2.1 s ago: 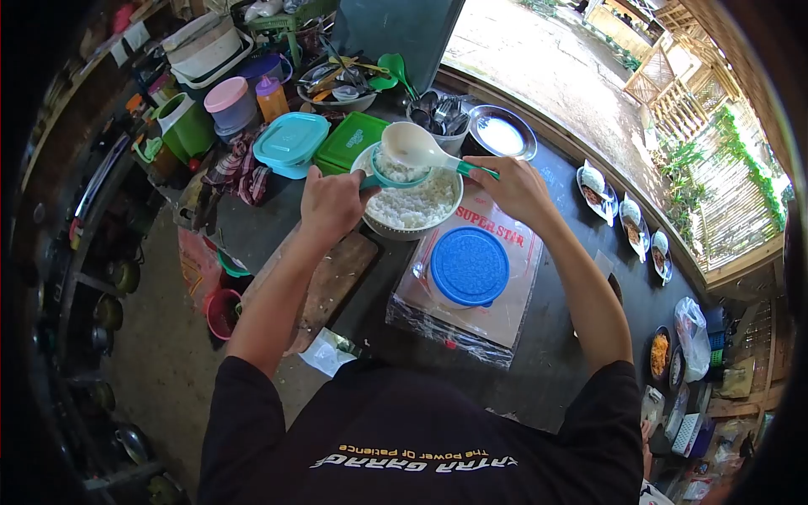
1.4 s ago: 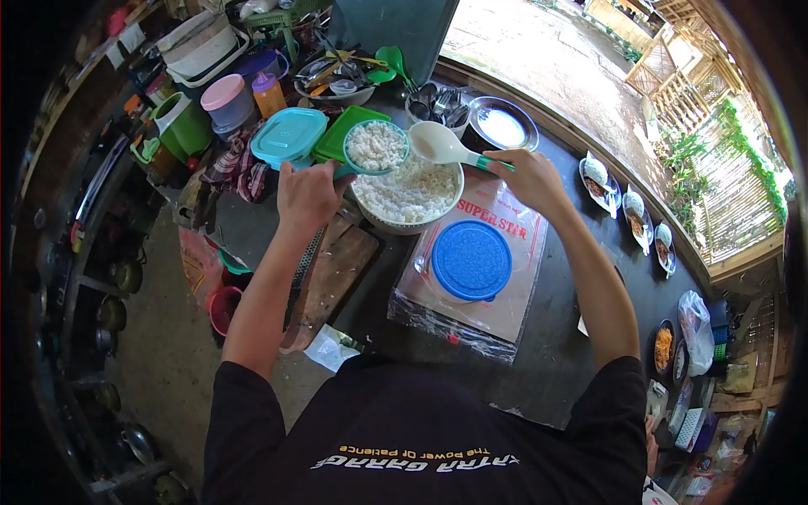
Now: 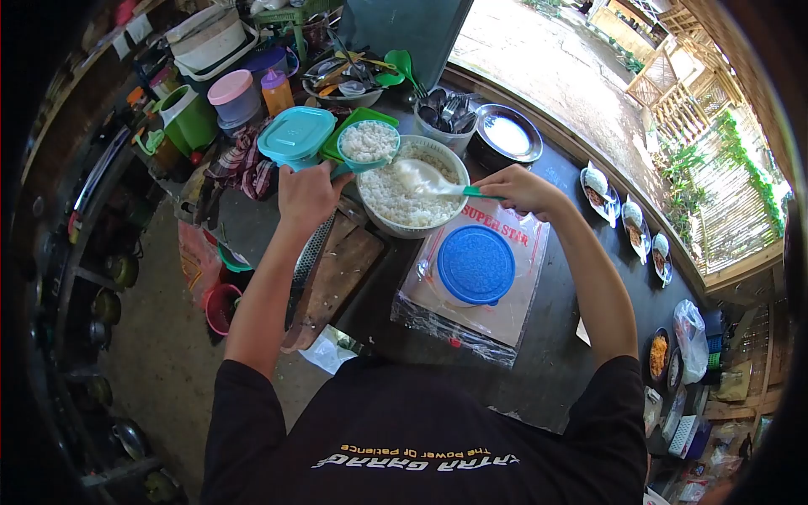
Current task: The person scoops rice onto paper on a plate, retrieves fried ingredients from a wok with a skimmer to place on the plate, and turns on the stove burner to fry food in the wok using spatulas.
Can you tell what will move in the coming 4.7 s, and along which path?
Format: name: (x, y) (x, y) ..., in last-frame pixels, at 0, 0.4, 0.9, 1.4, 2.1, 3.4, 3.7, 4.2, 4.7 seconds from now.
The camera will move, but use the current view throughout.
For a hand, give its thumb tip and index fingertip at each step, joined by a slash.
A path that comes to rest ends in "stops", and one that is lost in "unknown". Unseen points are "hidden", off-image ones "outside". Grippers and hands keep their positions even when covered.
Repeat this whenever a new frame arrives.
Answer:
teal plastic measuring scoop: (366, 146) (397, 155) (401, 155) (408, 166) (398, 160) (387, 153) (385, 166) (412, 164) (597, 252)
white rice spoon with green handle: (432, 182) (427, 128) (438, 142) (429, 146) (443, 152) (440, 124) (426, 146) (437, 189) (450, 188)
left hand: (351, 175)/(329, 178) (377, 179)/(356, 177) (381, 180)/(364, 169) (382, 186)/(365, 181) (373, 184)/(355, 181) (363, 179)/(346, 176) (360, 189)/(341, 186) (378, 194)/(370, 177) (556, 279)/(562, 247)
right hand: (485, 193)/(478, 193) (487, 169)/(481, 146) (492, 173)/(486, 163) (480, 169)/(475, 159) (497, 173)/(491, 162) (496, 155)/(487, 150) (477, 168)/(473, 162) (497, 197)/(501, 187) (568, 305)/(564, 285)

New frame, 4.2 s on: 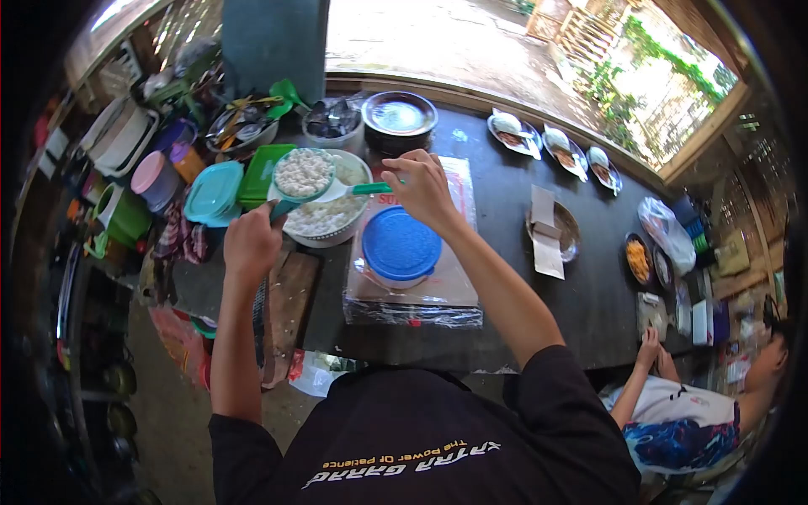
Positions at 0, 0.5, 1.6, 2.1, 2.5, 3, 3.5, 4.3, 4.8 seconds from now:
teal plastic measuring scoop: (302, 178) (473, 175) (584, 247) (576, 216) (546, 213) (585, 202) (534, 230) (326, 201) (320, 176)
left hand: (281, 215)/(272, 204) (467, 224)/(461, 192) (547, 235)/(545, 225) (542, 221)/(540, 218) (538, 219)/(537, 219) (540, 220)/(537, 217) (557, 246)/(541, 230) (366, 264)/(341, 248) (323, 269)/(315, 252)
right hand: (388, 175)/(389, 165) (496, 244)/(486, 228) (594, 271)/(587, 269) (586, 231)/(581, 227) (557, 231)/(571, 214) (591, 223)/(599, 219) (563, 268)/(552, 256) (392, 286)/(377, 268) (336, 280)/(333, 263)

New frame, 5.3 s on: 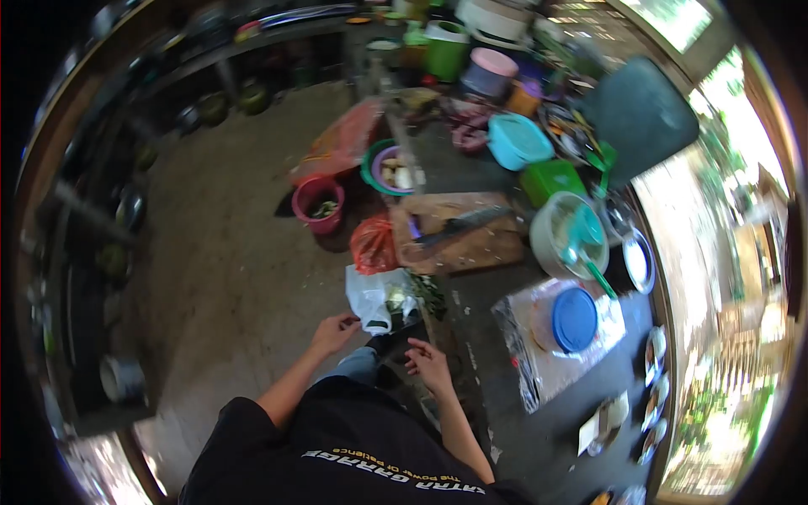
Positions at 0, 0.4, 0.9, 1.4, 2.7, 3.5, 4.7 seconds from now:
left hand: (359, 325)/(357, 320) (276, 398)/(276, 399) (221, 369)/(224, 371) (188, 273)/(191, 277) (220, 82)/(221, 83) outside outside
right hand: (410, 351)/(409, 341) (391, 378)/(390, 375) (325, 289)/(328, 287) (295, 232)/(295, 238) (288, 97)/(286, 99) (343, 5)/(348, 3) outside

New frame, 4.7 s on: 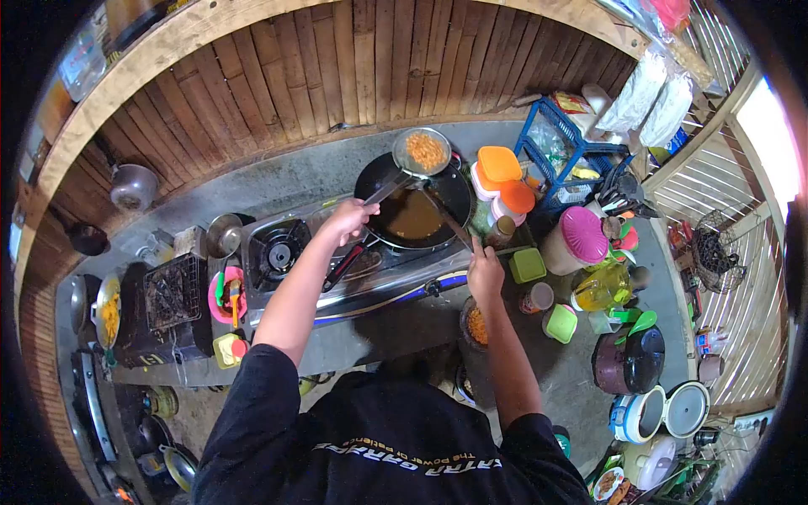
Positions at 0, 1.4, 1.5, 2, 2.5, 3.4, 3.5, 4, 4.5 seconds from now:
metal mesh skimmer: (422, 153) (389, 174) (389, 174) (390, 177) (405, 186) (410, 164) (407, 190) (409, 184) (408, 175)
metal spatula with dark handle: (444, 215) (473, 215) (473, 215) (471, 221) (452, 224) (471, 210) (459, 223) (461, 217) (464, 211)
left hand: (378, 205)/(375, 213) (345, 231)/(347, 241) (346, 231)/(348, 241) (346, 233)/(349, 244) (357, 239)/(355, 249) (353, 221)/(350, 232) (358, 235)/(356, 245) stops
right hand: (473, 256)/(476, 236) (496, 273)/(507, 261) (496, 276)/(506, 263) (498, 284)/(505, 266) (488, 275)/(491, 256) (486, 256)/(494, 233) (480, 262)/(488, 240) stops

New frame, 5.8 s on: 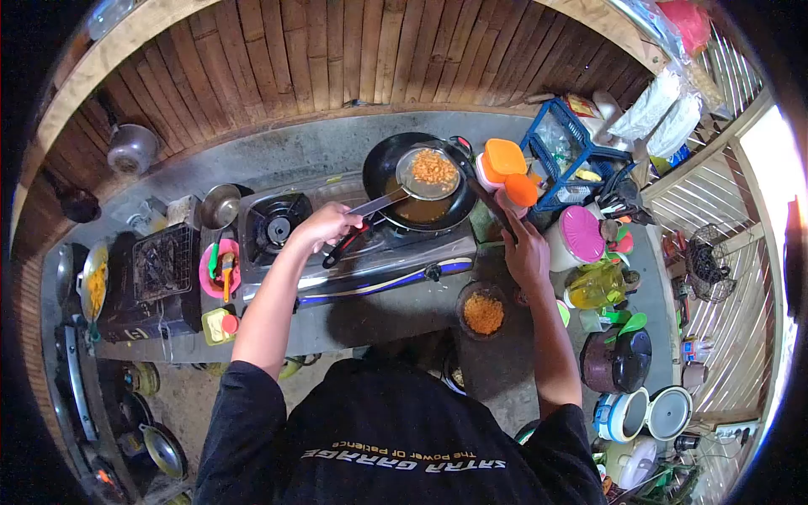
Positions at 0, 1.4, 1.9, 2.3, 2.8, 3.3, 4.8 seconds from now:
metal mesh skimmer: (428, 174) (426, 118) (428, 117) (423, 146) (417, 173) (417, 165) (413, 160)
metal spatula with dark handle: (480, 191) (478, 163) (478, 159) (476, 180) (472, 204) (460, 203) (472, 187)
left hand: (363, 219)/(358, 225) (354, 180)/(351, 189) (358, 177)/(354, 186) (363, 199)/(360, 208) (367, 225)/(365, 233) (368, 221)/(366, 229) (362, 219)/(362, 226)
right hand: (508, 234)/(509, 209) (511, 228)/(515, 202) (511, 227)/(517, 200) (499, 239)/(504, 214) (494, 250)/(500, 228) (488, 257)/(495, 239) (498, 240)/(504, 218)

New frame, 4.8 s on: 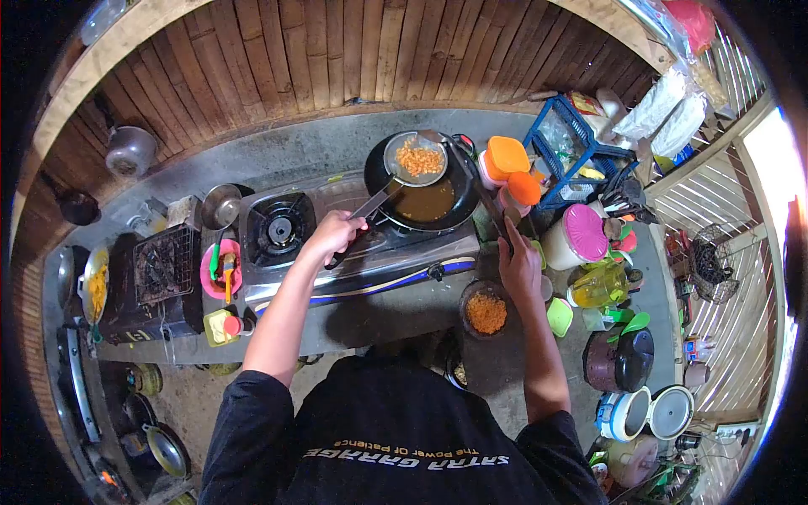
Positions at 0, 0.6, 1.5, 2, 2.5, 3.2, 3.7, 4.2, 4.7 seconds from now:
metal mesh skimmer: (415, 159) (429, 104) (416, 161) (415, 165) (419, 161) (312, 202) (129, 418) outside hidden
metal spatula with dark handle: (476, 187) (492, 163) (470, 206) (472, 208) (479, 205) (419, 195) (178, 337) (139, 484) outside
left hand: (363, 220)/(364, 227) (362, 179)/(360, 188) (365, 219)/(363, 228) (367, 227)/(366, 236) (371, 231)/(370, 241) (300, 327)/(308, 333) (204, 493)/(211, 492) outside outside
right hand: (502, 241)/(508, 219) (513, 231)/(524, 201) (491, 257)/(498, 233) (492, 261)/(500, 237) (498, 264)/(505, 242) (471, 275)/(462, 257) (254, 380)/(245, 364) (159, 481)/(159, 477) outside

